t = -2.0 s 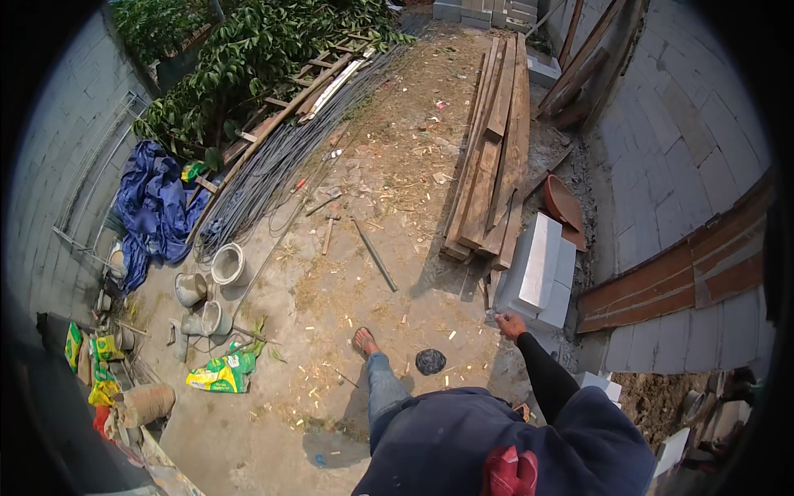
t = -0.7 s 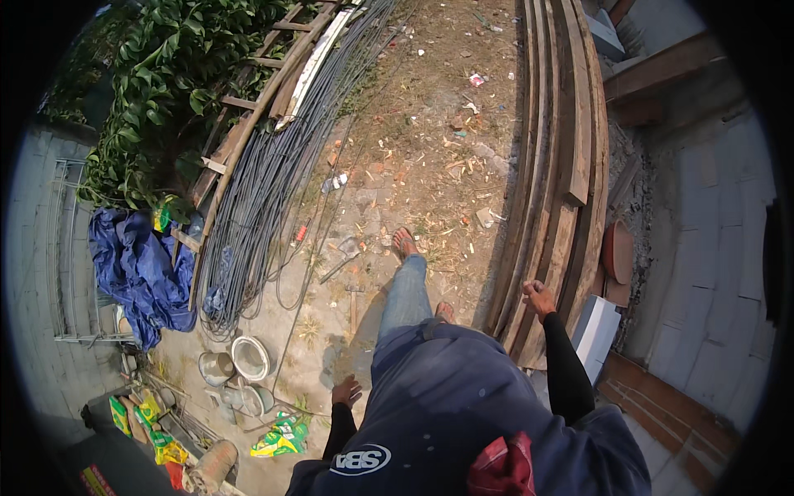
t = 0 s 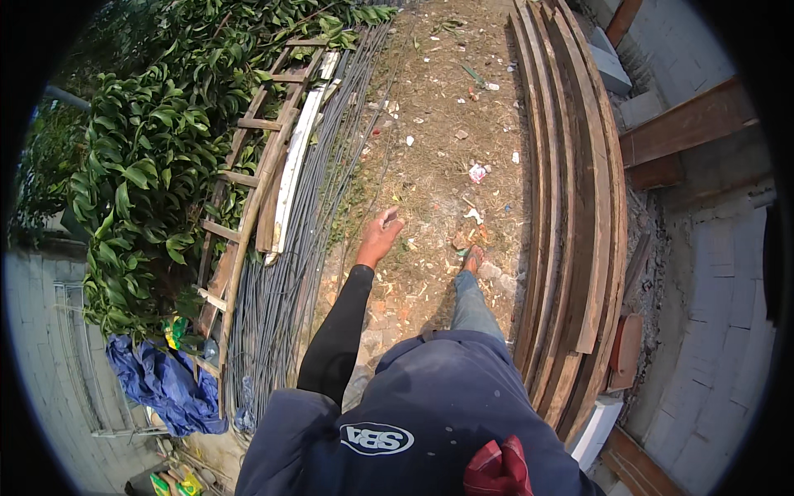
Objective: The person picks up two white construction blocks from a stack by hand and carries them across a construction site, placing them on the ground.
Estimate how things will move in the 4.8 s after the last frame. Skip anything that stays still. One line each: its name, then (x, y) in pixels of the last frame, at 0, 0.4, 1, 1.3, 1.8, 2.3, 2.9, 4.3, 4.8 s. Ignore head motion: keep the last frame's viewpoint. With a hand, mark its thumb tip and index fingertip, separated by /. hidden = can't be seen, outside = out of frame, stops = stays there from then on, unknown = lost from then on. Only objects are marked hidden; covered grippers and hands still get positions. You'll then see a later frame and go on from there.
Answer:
left hand: (401, 222)/(394, 209) (375, 203)/(371, 204) (468, 30)/(466, 35) outside outside outside outside outside outside
right hand: (516, 394)/(511, 399) (528, 153)/(531, 152) (461, 34)/(465, 37) outside/(447, 1) outside outside outside outside outside

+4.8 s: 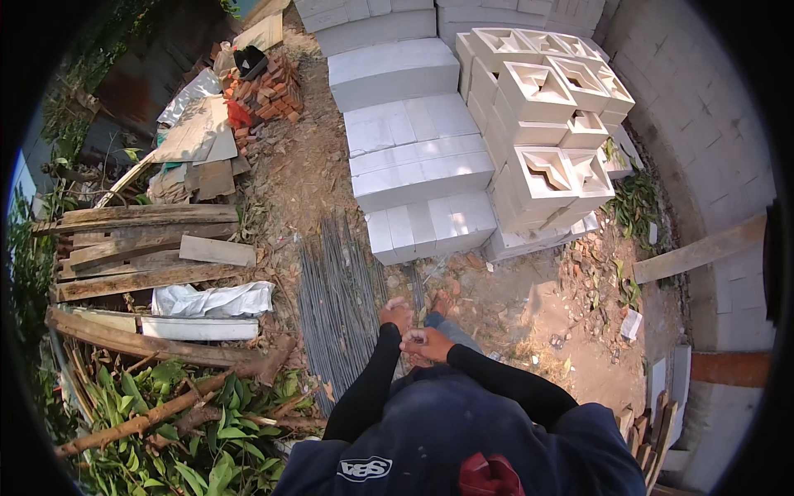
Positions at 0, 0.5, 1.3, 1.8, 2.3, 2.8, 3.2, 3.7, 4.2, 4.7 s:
white construction block: (422, 184) (422, 184) (422, 178) (433, 196) (435, 186) (443, 210) (444, 203) (450, 206) (449, 198) (453, 211)
white construction block: (417, 154) (417, 154) (417, 154) (417, 154) (420, 153) (421, 172) (426, 159) stops
left hand: (402, 305)/(402, 298) (343, 252)/(348, 256) (370, 198)/(358, 210) (375, 236)/(370, 247) (355, 167)/(355, 181) (372, 206)/(368, 218) (401, 196)/(384, 169) (410, 197)/(400, 174) stops
right hand: (403, 348)/(404, 346) (383, 278)/(386, 263) (412, 221)/(420, 232) (409, 206)/(442, 222) (383, 213)/(418, 227) (401, 246)/(441, 246) (405, 234)/(443, 238) (424, 218)/(461, 225) (426, 216)/(463, 222) (432, 229)/(466, 235)

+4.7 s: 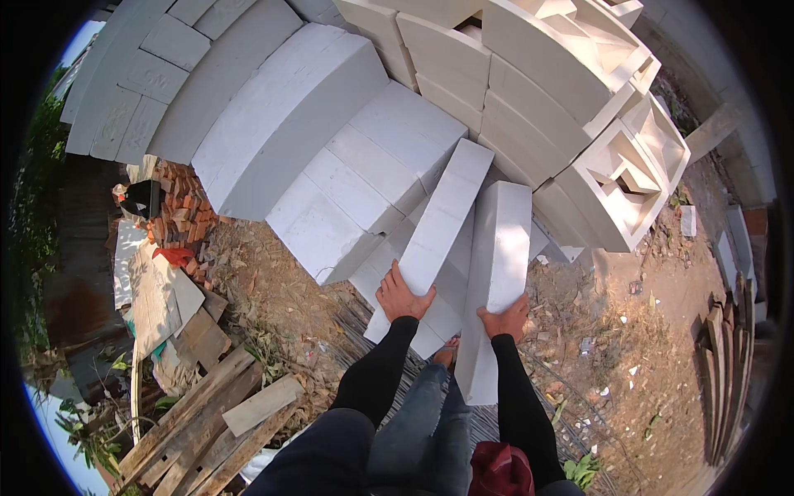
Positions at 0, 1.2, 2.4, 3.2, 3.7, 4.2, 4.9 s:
white construction block: (499, 279) outside (581, 483) (616, 468) (644, 494) (651, 494) outside
white construction block: (434, 236) (414, 304) (617, 321) (691, 352) (696, 394) (700, 413) (706, 436)
left hand: (429, 286)/(394, 261) (414, 328)/(399, 294) (613, 363)/(624, 324) (704, 382)/(709, 362) (702, 419)/(705, 405) (707, 433)/(715, 416) (706, 457)/(713, 443)
right hand: (482, 312)/(528, 294) outside (566, 486)/outside (616, 467)/(598, 480) (649, 490)/outside (658, 489)/outside outside

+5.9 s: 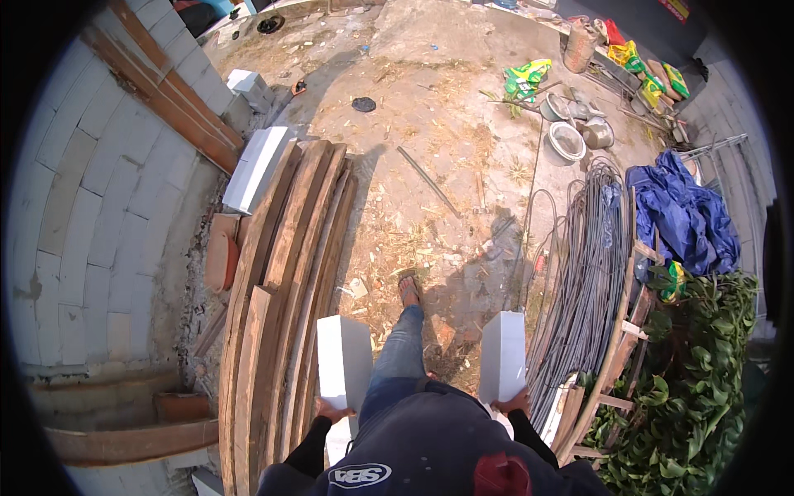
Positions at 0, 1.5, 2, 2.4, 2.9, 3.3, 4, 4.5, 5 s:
white construction block: (504, 362) (423, 43) (379, 20) outside (297, 3) (271, 10) (231, 18) (206, 32) (184, 61)
white construction block: (344, 372) (332, 109) (303, 65) (292, 49) (267, 62) (241, 54) (222, 62) (201, 58) (185, 69)
left hand: (355, 411)/(327, 396) (342, 108)/(317, 128) (314, 58)/(292, 77) (302, 37)/(295, 57) (275, 53)/(272, 65) (249, 43)/(246, 55) (226, 52)/(225, 62) (206, 47)/(202, 57) (188, 59)/(186, 67)
right hand: (494, 410)/(529, 393) (440, 68)/(459, 61) (392, 35)/(408, 30) (359, 8)/(370, 2) (313, 8)/(321, 3) (285, 12)/(292, 7) (243, 18)/(248, 14) (215, 32)/(218, 29) (191, 60)/(193, 57)

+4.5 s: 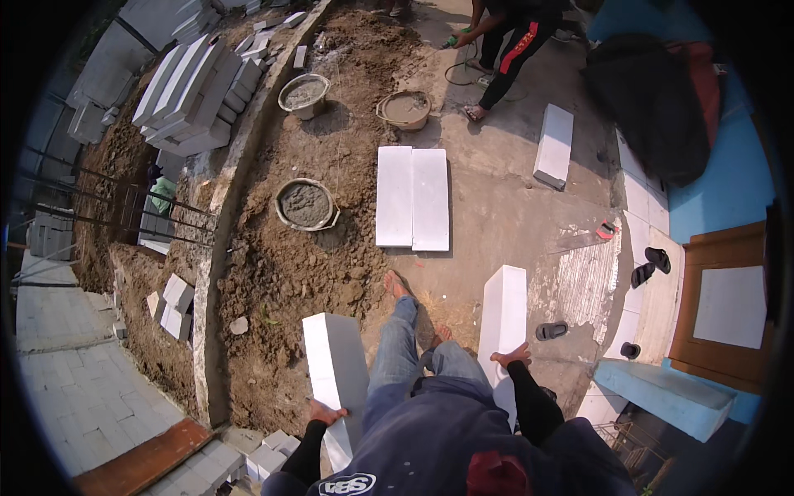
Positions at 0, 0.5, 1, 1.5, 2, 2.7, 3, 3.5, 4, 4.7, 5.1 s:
white construction block: (504, 332) (452, 209) (420, 186) (435, 184) (433, 183) stops
white construction block: (337, 382) (326, 277) (328, 219) (361, 191) (373, 178) (374, 185) (383, 174) (390, 183) (372, 190) (379, 197) (394, 182)
left hand: (347, 414)/(323, 400) (340, 343)/(323, 332) (334, 298)/(314, 289) (357, 267)/(338, 268) (366, 240)/(346, 243) (370, 221)/(347, 219) (385, 187)/(366, 188) (379, 182)/(370, 195) (349, 187)/(353, 197) (358, 194)/(354, 204) (398, 251)/(411, 271)
right hand: (493, 359)/(525, 344) (456, 231)/(482, 216) (426, 198)/(448, 191) (447, 206)/(456, 207) (444, 206)/(455, 206) (392, 261)/(397, 288) (437, 224)/(437, 240) (415, 244)/(408, 258) (384, 249)/(378, 260) (431, 238)/(427, 248) (445, 217)/(459, 221)

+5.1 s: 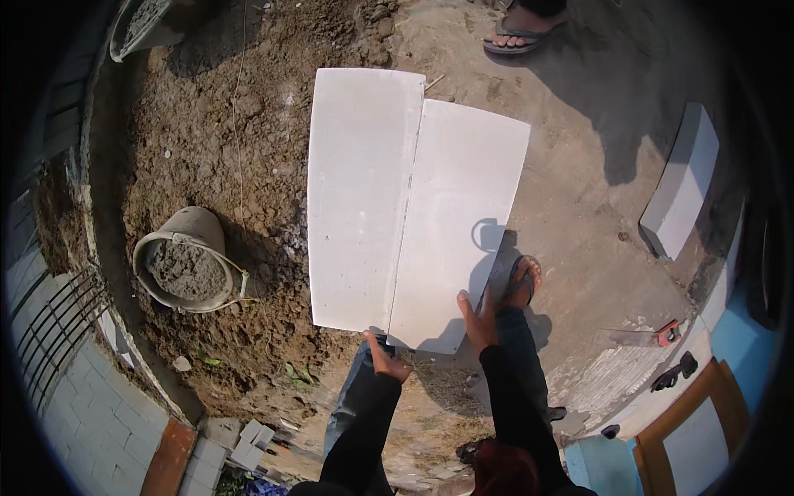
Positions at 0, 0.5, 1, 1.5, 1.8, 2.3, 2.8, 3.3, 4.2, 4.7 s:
white construction block: (681, 181) (681, 181) (681, 181) (681, 181) (681, 181) (681, 181) (681, 181) (681, 181) (674, 203) (686, 185)
left hand: (364, 334)/(387, 342) (373, 327)/(399, 325) (392, 340)/(384, 332) (375, 471)/(349, 447) (392, 480)/(366, 452) outside/(424, 494) outside/(407, 480) outside (662, 236)/(632, 223) (667, 237)/(650, 213)
right hand: (465, 296)/(490, 287) (469, 285)/(491, 274) (470, 305)/(495, 281) (500, 450)/(528, 413) (504, 480)/(544, 429) outside/(591, 450) (610, 482)/(618, 454) (693, 400)/(671, 388) (687, 230)/(668, 229) (685, 229)/(667, 228)

